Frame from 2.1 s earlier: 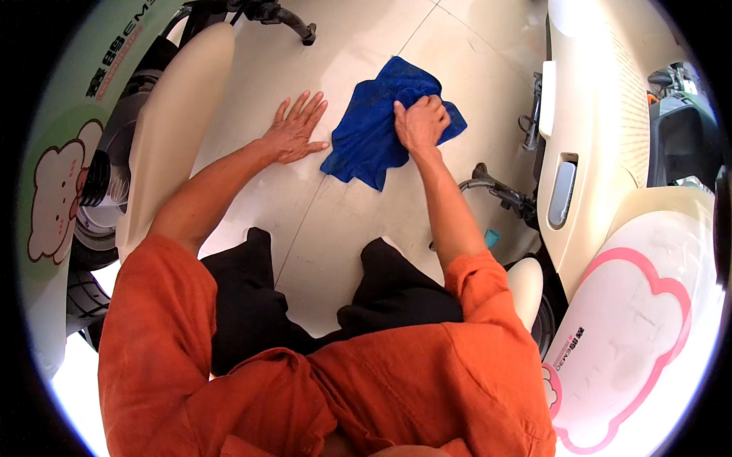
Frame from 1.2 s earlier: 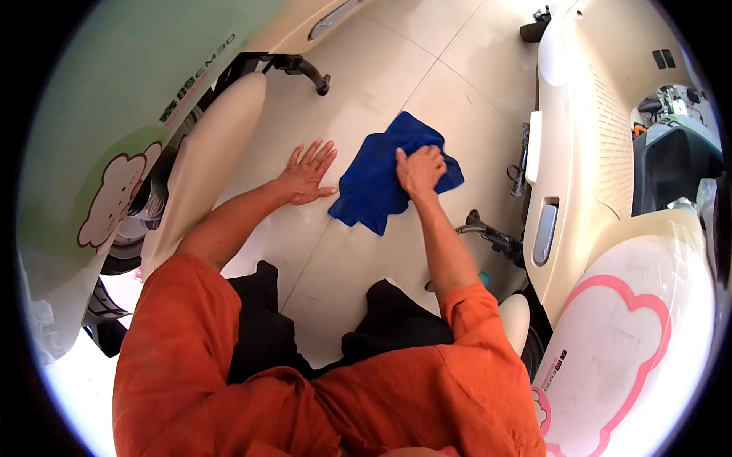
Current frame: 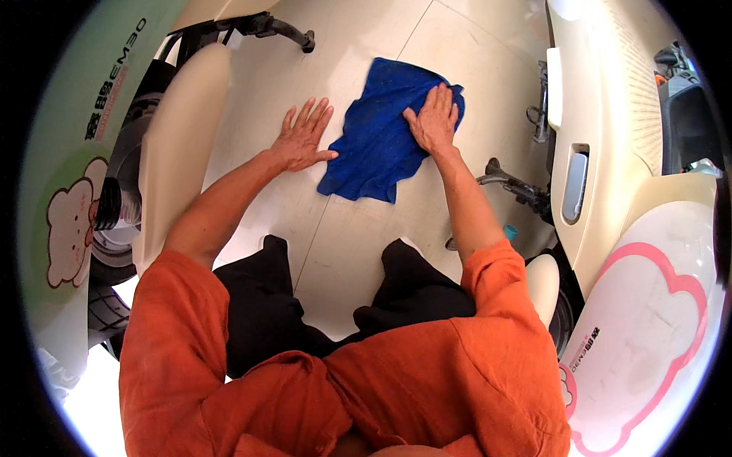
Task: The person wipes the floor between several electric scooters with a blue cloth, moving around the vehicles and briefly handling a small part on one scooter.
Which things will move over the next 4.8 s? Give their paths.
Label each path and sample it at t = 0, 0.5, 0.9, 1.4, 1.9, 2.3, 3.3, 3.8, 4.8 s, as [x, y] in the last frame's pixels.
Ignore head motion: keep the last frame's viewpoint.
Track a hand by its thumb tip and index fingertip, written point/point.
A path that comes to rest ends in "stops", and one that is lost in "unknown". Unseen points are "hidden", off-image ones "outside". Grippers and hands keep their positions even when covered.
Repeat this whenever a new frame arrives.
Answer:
blue cloth: [389, 129] [419, 126] [455, 115] [425, 47] [412, 41] [438, 68] [420, 43] [460, 54] [477, 114]
right hand: [406, 109]/[436, 87] [438, 104]/[470, 96] [480, 89]/[507, 89] [424, 20]/[450, 17] [415, 19]/[439, 8] [446, 43]/[475, 39] [428, 16]/[455, 7] [475, 19]/[498, 30] [507, 111]/[526, 132]

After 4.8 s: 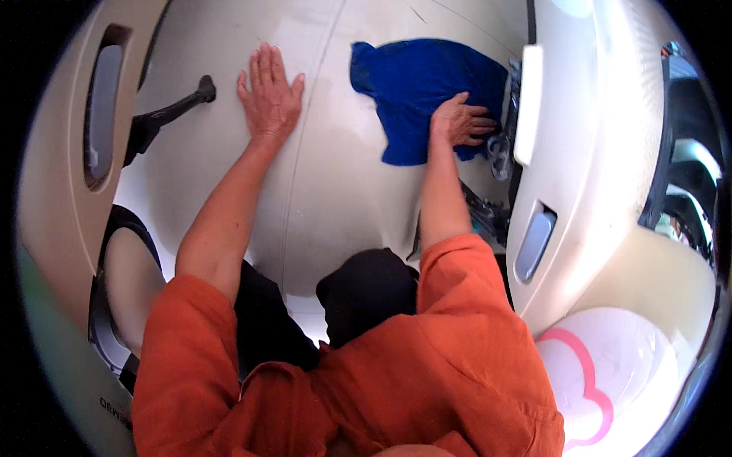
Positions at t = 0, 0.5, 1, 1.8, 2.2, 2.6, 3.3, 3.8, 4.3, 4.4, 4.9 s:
blue cloth: [432, 97] [363, 54] [361, 106] [367, 48] [351, 114] [353, 99] [371, 20] outside [267, 0] outside [272, 2]
left hand: [301, 76]/[275, 48] [299, 77]/[277, 48] [292, 78]/[276, 48] [287, 81]/[265, 55] [298, 75]/[279, 48] [305, 75]/[282, 47] [305, 79]/[284, 50] stops
right hand: [468, 94]/[492, 112] [345, 16]/outside [358, 73]/[388, 44] [361, 25]/[379, 8] [343, 97]/[357, 65] [351, 69]/[362, 40] outside outside outside outside outside

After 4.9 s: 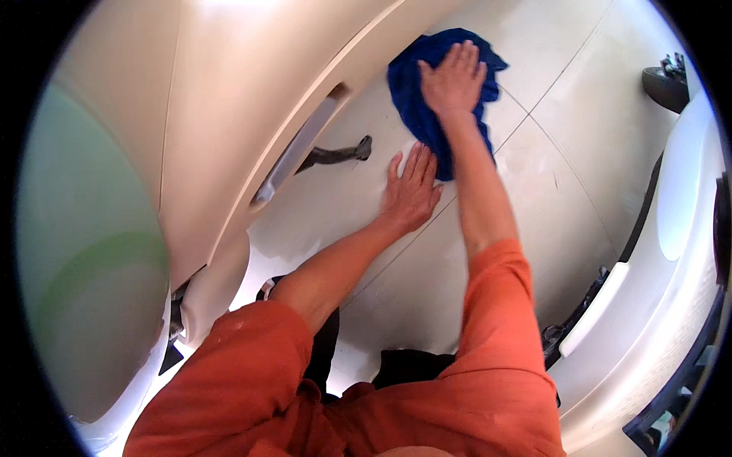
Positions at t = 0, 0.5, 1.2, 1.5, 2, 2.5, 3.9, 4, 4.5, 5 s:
blue cloth: [443, 94] [485, 66] [450, 100] [450, 116] [403, 230] [417, 202] [589, 131] [595, 154] [568, 112] [449, 76]
left hand: [440, 189]/[432, 155] [430, 195]/[427, 157] [441, 182]/[434, 150] [430, 178]/[426, 156] [424, 222]/[422, 189] [441, 180]/[427, 134] [613, 134]/[612, 105] [619, 172]/[628, 153] [580, 91]/[575, 60] [438, 59]/[413, 33]
right hand: [424, 61]/[461, 43] [508, 41]/[535, 29] [435, 91]/[450, 61] [438, 118]/[455, 90] [406, 249]/[401, 226] [508, 219]/[533, 207] [489, 228]/[519, 214] [486, 230]/[514, 215] [497, 227]/[524, 213] [497, 218]/[524, 204]

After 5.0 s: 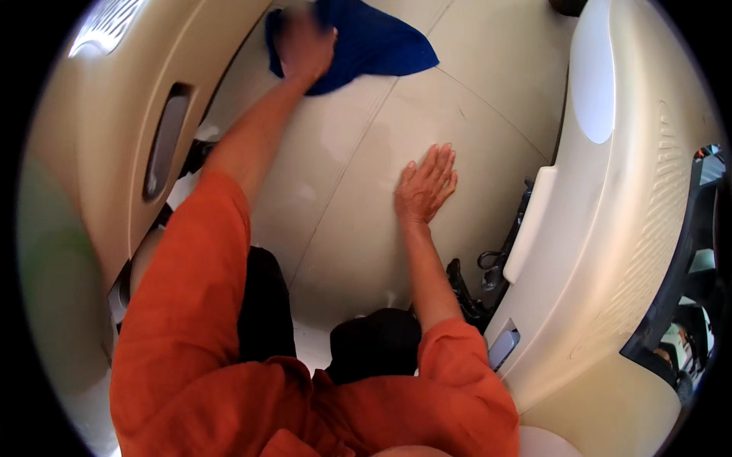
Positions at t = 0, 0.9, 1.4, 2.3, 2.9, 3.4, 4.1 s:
blue cloth: [347, 43] [355, 65] [407, 72] [343, 82] [395, 74] [435, 121] [474, 37]
left hand: [332, 30]/[306, 12] [362, 32]/[342, 5] [451, 77]/[441, 40] [364, 48]/[353, 19] [436, 66]/[422, 33] [365, 48]/[344, 24] [357, 52]/[354, 27]
right hand: [414, 165]/[439, 146] [416, 166]/[441, 148] [420, 164]/[445, 146] [417, 163]/[442, 145] [417, 165]/[443, 146] [427, 166]/[449, 149] [439, 15]/[476, 9]

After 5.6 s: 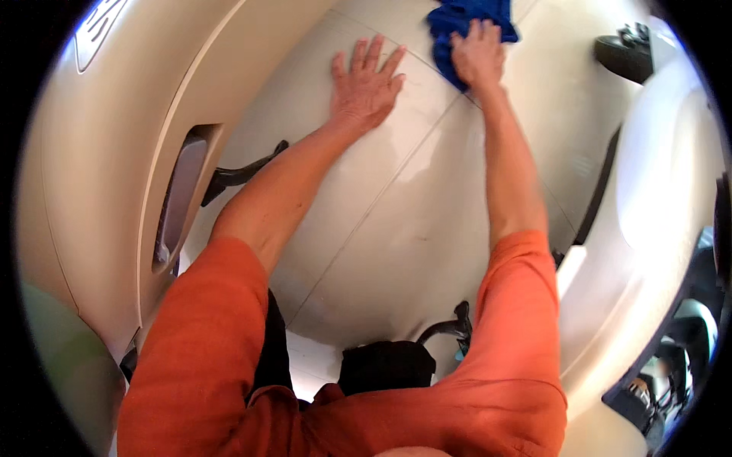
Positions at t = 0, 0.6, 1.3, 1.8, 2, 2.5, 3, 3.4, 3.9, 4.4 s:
blue cloth: [471, 30] [454, 121] [445, 166] [354, 258] [410, 213] [393, 224] [280, 290] [414, 160] [234, 222] [271, 333]
left hand: [399, 78]/[401, 49] [396, 71]/[381, 34] [381, 187]/[372, 137] [371, 203]/[369, 160] [359, 196]/[355, 157] [348, 206]/[344, 167] [333, 229]/[324, 202] [284, 345]/[277, 329] [236, 378]/[229, 365] [224, 353]/[219, 344]
right hand: [447, 43]/[470, 27] [418, 154]/[450, 135] [404, 204]/[440, 185] [339, 295]/[348, 271] [394, 240]/[421, 219] [355, 250]/[378, 226] [306, 314]/[295, 293] [395, 183]/[433, 168] [218, 249]/[211, 224] [295, 358]/[271, 350]

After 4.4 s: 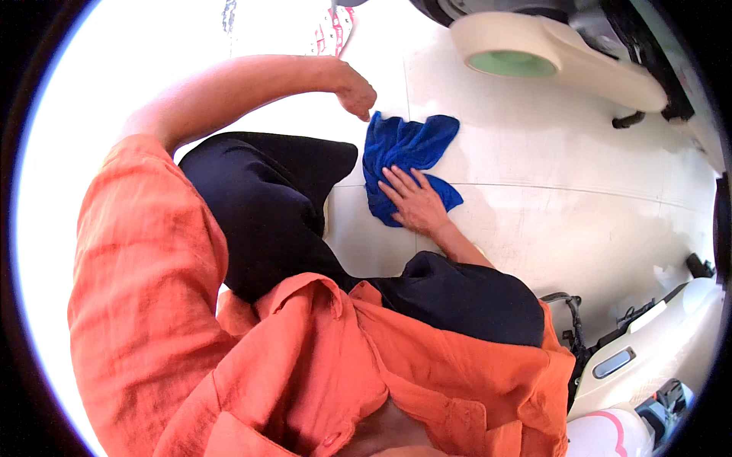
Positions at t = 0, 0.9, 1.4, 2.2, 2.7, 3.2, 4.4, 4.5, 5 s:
blue cloth: [407, 166] [374, 65] [390, 68] [331, 18] [281, 134] [299, 28] [334, 1] outside outside
red and white plastic wrapper: [333, 31] [333, 31] [333, 31] [333, 31] [236, 201] hidden hidden hidden hidden
left hand: [367, 121]/[358, 109] [385, 85]/[375, 55] [425, 98]/[430, 65] [364, 30]/[349, 11] [293, 168]/[277, 149] [285, 29]/[269, 23] [349, 10]/outside outside outside
right hand: [396, 212]/[386, 179] [393, 73]/[391, 64] [453, 102]/[481, 94] [452, 105]/[477, 92] [460, 100]/[488, 91] [457, 100]/[485, 92] [460, 107]/[482, 94] stops

